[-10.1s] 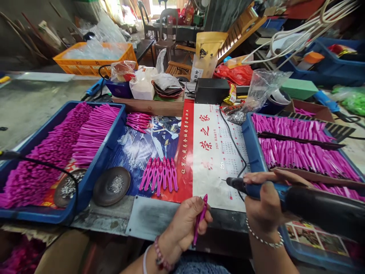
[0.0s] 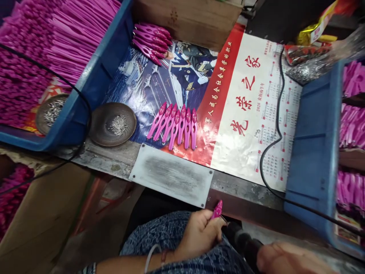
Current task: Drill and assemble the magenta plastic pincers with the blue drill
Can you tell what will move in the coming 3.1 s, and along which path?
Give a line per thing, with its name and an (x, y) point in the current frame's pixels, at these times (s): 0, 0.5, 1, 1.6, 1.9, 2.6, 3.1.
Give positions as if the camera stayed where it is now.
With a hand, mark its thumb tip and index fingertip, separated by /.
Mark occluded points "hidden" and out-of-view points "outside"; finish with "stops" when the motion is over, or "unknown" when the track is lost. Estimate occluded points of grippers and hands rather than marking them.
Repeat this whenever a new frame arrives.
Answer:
blue and black electric drill: hidden hidden (292, 197) (259, 179) stops
magenta plastic pincer: (216, 213) (216, 212) (215, 219) (215, 202) (211, 211) (204, 218) (199, 223)
left hand: (226, 219)/(219, 235) (226, 217)/(218, 235) (222, 230)/(225, 227) (225, 197)/(217, 206) (217, 205)/(203, 224) (208, 213)/(192, 231) (214, 225)/(206, 227)

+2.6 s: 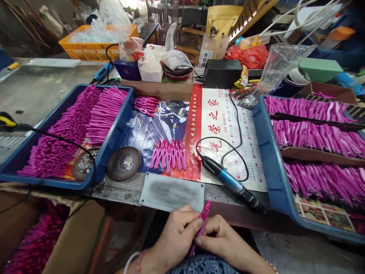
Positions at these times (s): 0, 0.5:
left hand: (204, 218)/(194, 236) (205, 223)/(205, 232)

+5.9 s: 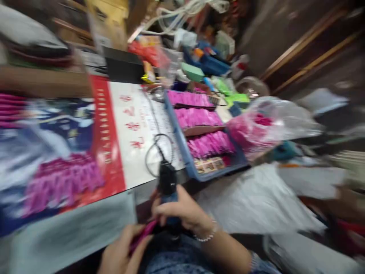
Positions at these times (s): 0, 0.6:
blue and black electric drill: (168, 194) (161, 198)
magenta plastic pincer: (143, 234) (136, 240)
left hand: (148, 234)/(147, 231) (132, 252)/(136, 240)
right hand: (155, 213)/(152, 199) (148, 215)/(146, 203)

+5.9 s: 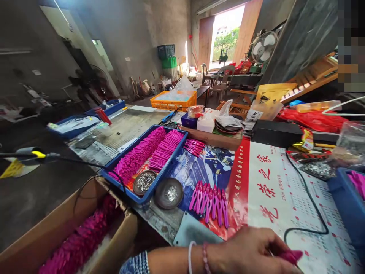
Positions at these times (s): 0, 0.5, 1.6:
magenta plastic pincer: (288, 258) outside (255, 268)
left hand: outside/(295, 262) outside (268, 251)/(259, 260)

